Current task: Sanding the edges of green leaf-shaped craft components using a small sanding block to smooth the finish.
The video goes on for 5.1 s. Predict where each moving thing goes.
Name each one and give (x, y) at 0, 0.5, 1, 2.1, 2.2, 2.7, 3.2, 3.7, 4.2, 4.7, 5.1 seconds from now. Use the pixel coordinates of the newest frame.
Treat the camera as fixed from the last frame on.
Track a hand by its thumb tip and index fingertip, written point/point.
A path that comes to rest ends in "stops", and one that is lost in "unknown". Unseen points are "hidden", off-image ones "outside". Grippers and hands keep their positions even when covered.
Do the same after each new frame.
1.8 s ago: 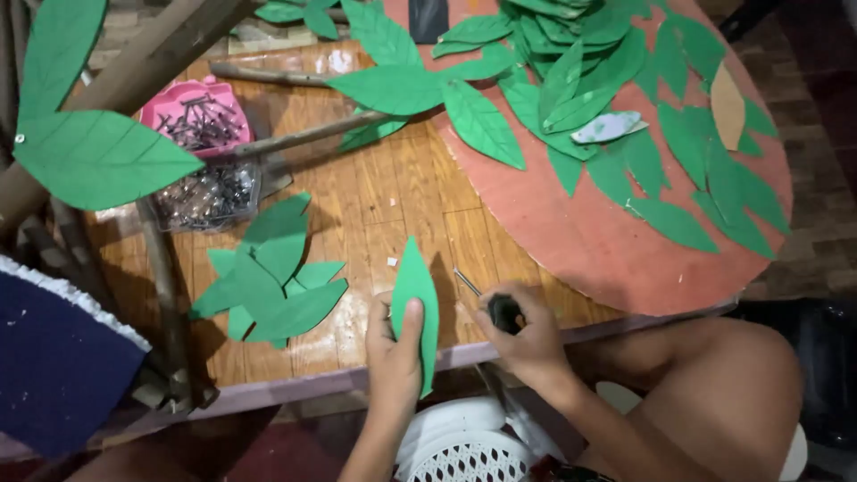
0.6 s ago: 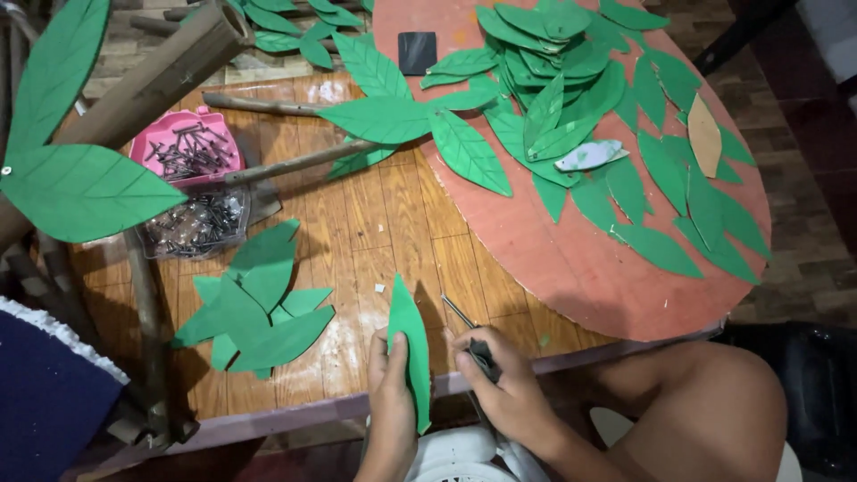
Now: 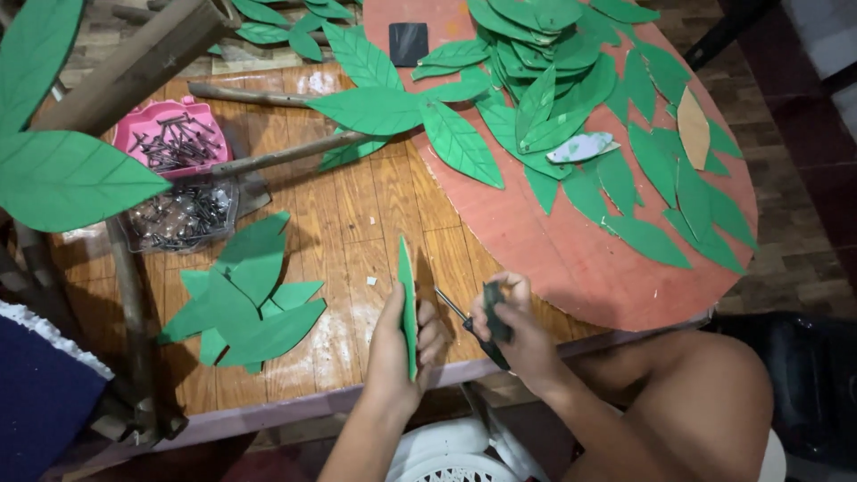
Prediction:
green leaf-shaped cutout: (407, 307) (434, 299) (441, 301) (440, 301) (445, 308) (438, 295) (442, 294) (429, 300) (436, 305) (433, 307) (444, 303)
dark folded sandpaper piece: (497, 312) (457, 324) (450, 302) (433, 370) (443, 327) (437, 361) (445, 329) (436, 381) (463, 364) (442, 419) (442, 385)
left hand: (395, 284)/(413, 301) (422, 276)/(438, 287) (430, 280)/(442, 301) (427, 287)/(440, 308) (436, 290)/(449, 300) (428, 283)/(441, 285) (428, 276)/(441, 281) (416, 278)/(434, 286) (422, 284)/(436, 293) (419, 278)/(435, 302) (436, 297)/(441, 292)
right hand: (499, 308)/(494, 283) (447, 330)/(445, 314) (457, 310)/(447, 292) (442, 370)/(433, 361) (454, 333)/(458, 338) (445, 373)/(443, 357) (454, 356)/(454, 326) (457, 388)/(448, 392) (477, 386)/(497, 390) (456, 439)/(454, 427) (464, 355)/(440, 362)

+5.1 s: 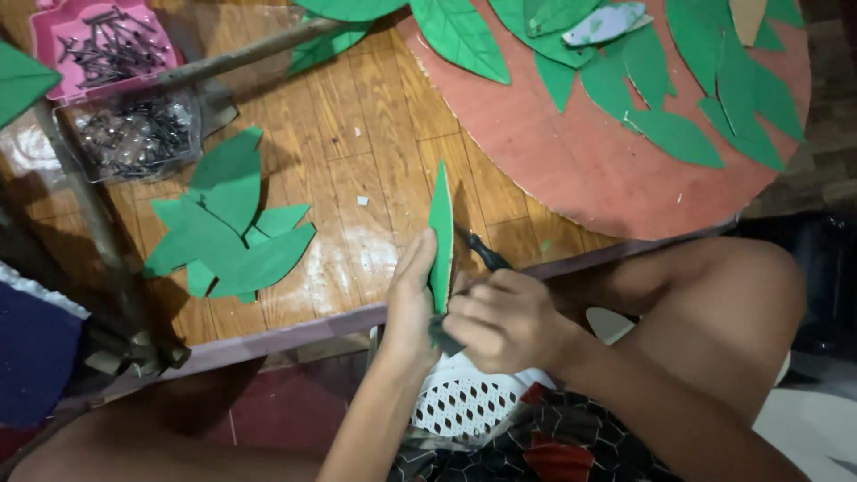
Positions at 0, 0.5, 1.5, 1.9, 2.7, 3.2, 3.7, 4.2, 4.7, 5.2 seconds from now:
green leaf-shaped cutout: (442, 241) (456, 271) (418, 287) (426, 296) (440, 298) (441, 308) (448, 305) (440, 309) (437, 312) (430, 326)
dark folded sandpaper piece: (445, 335) (467, 242) (464, 304) (451, 307) (458, 234) (467, 244) (469, 238) (495, 251) (473, 249) (450, 272)
left hand: (432, 236)/(437, 227) (443, 247)/(460, 260) (398, 239)/(417, 275) (409, 248)/(435, 288) (431, 247)/(448, 313) (433, 256)/(449, 323) (440, 257)/(453, 327) (437, 258)/(456, 287) (427, 257)/(446, 288) (425, 257)/(461, 287)
right hand: (467, 301)/(441, 311) (473, 263)/(493, 253) (468, 298)/(465, 285) (458, 301)/(442, 306) (474, 246)/(465, 233) (458, 284)/(483, 265) (468, 261)/(485, 228) (481, 263)/(481, 229) (462, 275)/(460, 240) (452, 292)/(451, 300)

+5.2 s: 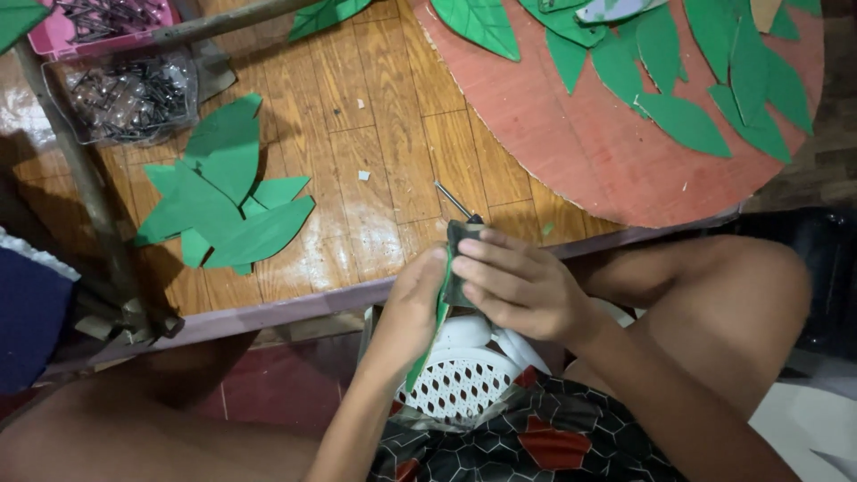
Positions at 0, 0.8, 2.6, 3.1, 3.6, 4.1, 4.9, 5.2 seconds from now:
green leaf-shaped cutout: (438, 316) (447, 310) (442, 327) (453, 319) (447, 311) (438, 317) (420, 279) (421, 263)
dark folded sandpaper piece: (462, 261) (480, 219) (466, 293) (476, 248) (448, 305) (462, 250) (493, 242) (470, 244)
left hand: (435, 244)/(471, 277) (446, 254)/(466, 278) (452, 251)/(485, 259) (450, 250)/(472, 281) (450, 250)/(468, 261) (442, 241)/(473, 245) (463, 258)/(453, 253) (451, 275)/(440, 261)
right hand: (463, 282)/(462, 290) (474, 239)/(486, 231) (481, 299)/(475, 283) (487, 282)/(479, 272) (488, 352)/(477, 341) (473, 276)/(469, 277) (492, 258)/(496, 222) (476, 255)/(493, 205)

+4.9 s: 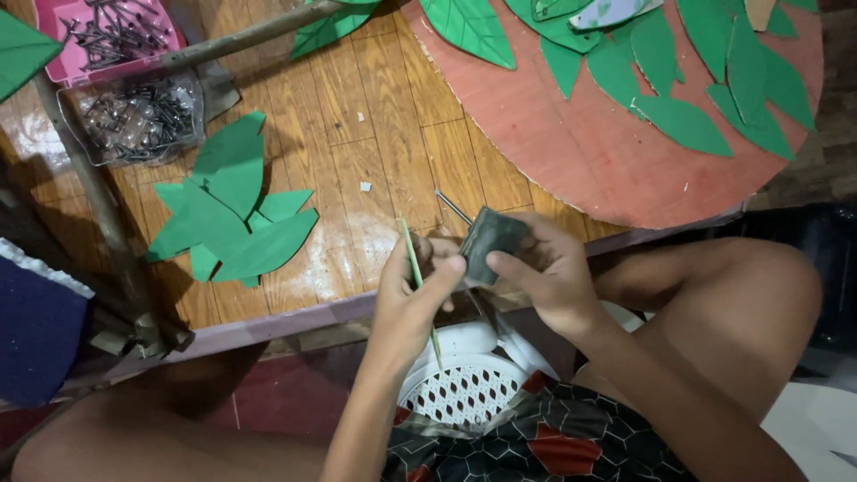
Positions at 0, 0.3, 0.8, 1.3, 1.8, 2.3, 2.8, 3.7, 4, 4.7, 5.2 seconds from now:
green leaf-shaped cutout: (419, 284) (420, 268) (437, 271) (408, 270) (408, 277) (413, 276) (428, 285) (428, 286) (428, 288) (437, 293) (432, 283)
dark folded sandpaper piece: (490, 245) (468, 248) (463, 237) (471, 243) (471, 254) (467, 262) (475, 253) (463, 269) (482, 259) (492, 276) (499, 253)
left hand: (460, 262)/(451, 257) (449, 279)/(438, 265) (477, 280)/(453, 268) (444, 266)/(436, 258) (443, 262)/(419, 258) (435, 280)/(437, 225) (463, 272)/(459, 228) (475, 280)/(456, 264) (469, 273)/(462, 248) (468, 275)/(470, 264) (471, 263)/(465, 252)
right hand: (490, 262)/(493, 226) (474, 259)/(489, 210) (477, 260)/(478, 246) (495, 244)/(493, 245) (504, 247)/(500, 244) (495, 249)/(493, 247) (489, 246)/(492, 247) (484, 260)/(479, 248) (495, 243)/(488, 238) (471, 260)/(471, 243) (484, 239)/(471, 229)

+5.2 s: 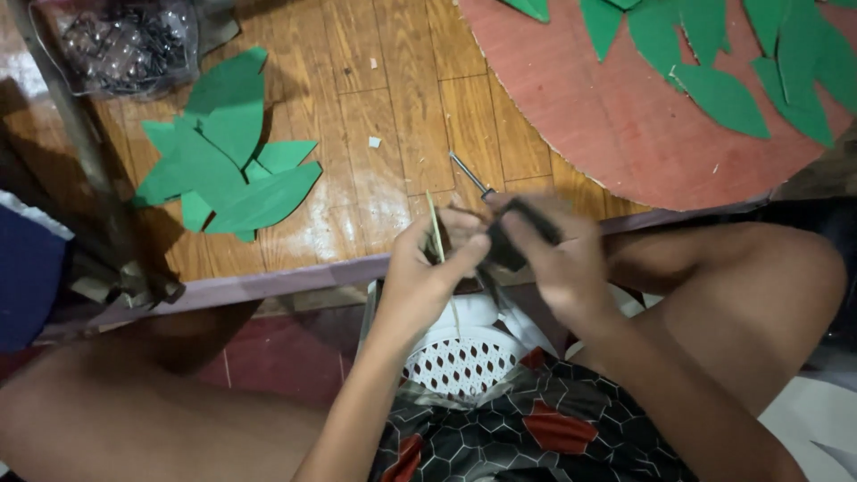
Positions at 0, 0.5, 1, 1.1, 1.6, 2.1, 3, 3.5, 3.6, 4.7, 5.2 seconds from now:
green leaf-shaped cutout: (442, 261) (439, 303) (448, 298) (445, 307) (449, 306) (460, 307) (459, 279) (446, 292) (445, 296) (438, 310) (436, 292)
dark folded sandpaper piece: (517, 233) (442, 272) (444, 249) (442, 269) (443, 278) (496, 192) (510, 266) (553, 210) (533, 236) (447, 267) (426, 344)
left hand: (485, 242)/(478, 229) (456, 244)/(463, 272) (462, 245)/(468, 262) (466, 249)/(476, 258) (478, 243)/(480, 266) (463, 236)/(480, 274) (469, 231)/(478, 250) (461, 218)/(470, 251) (462, 219)/(474, 254) (448, 219)/(459, 259) (444, 218)/(457, 253)
right hand: (502, 217)/(489, 205) (465, 280)/(438, 280) (479, 267)/(457, 251) (473, 279)/(458, 269) (466, 281)/(457, 273) (498, 227)/(500, 187) (509, 254)/(497, 253) (537, 218)/(547, 197) (526, 222)/(533, 206) (473, 280)/(444, 260) (442, 319)/(427, 320)

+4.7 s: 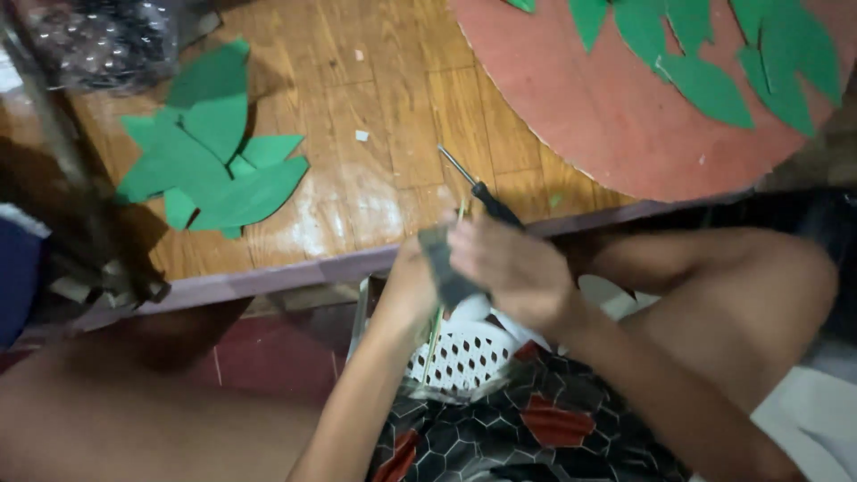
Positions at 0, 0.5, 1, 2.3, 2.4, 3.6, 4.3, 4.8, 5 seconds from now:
green leaf-shaped cutout: (439, 308) (437, 290) (434, 297) (433, 306) (430, 300) (442, 294) (434, 294) (443, 304) (417, 277)
dark folded sandpaper piece: (450, 265) (428, 342) (432, 307) (442, 277) (425, 323) (453, 271) (421, 315) (477, 229) (544, 192)
left hand: (451, 217)/(462, 257) (447, 215)/(459, 251) (446, 226)/(459, 256) (455, 233)/(464, 255) (449, 228)/(461, 247) (465, 239)/(473, 260) (455, 229)/(458, 260) (466, 224)/(470, 261) (380, 190)/(434, 228)
right hand: (477, 279)/(448, 258) (444, 317)/(429, 319) (437, 293)/(426, 296) (452, 271)/(436, 272) (452, 298)/(438, 292) (444, 314)/(427, 316) (450, 314)/(425, 308) (488, 238)/(471, 208) (555, 192)/(536, 166)

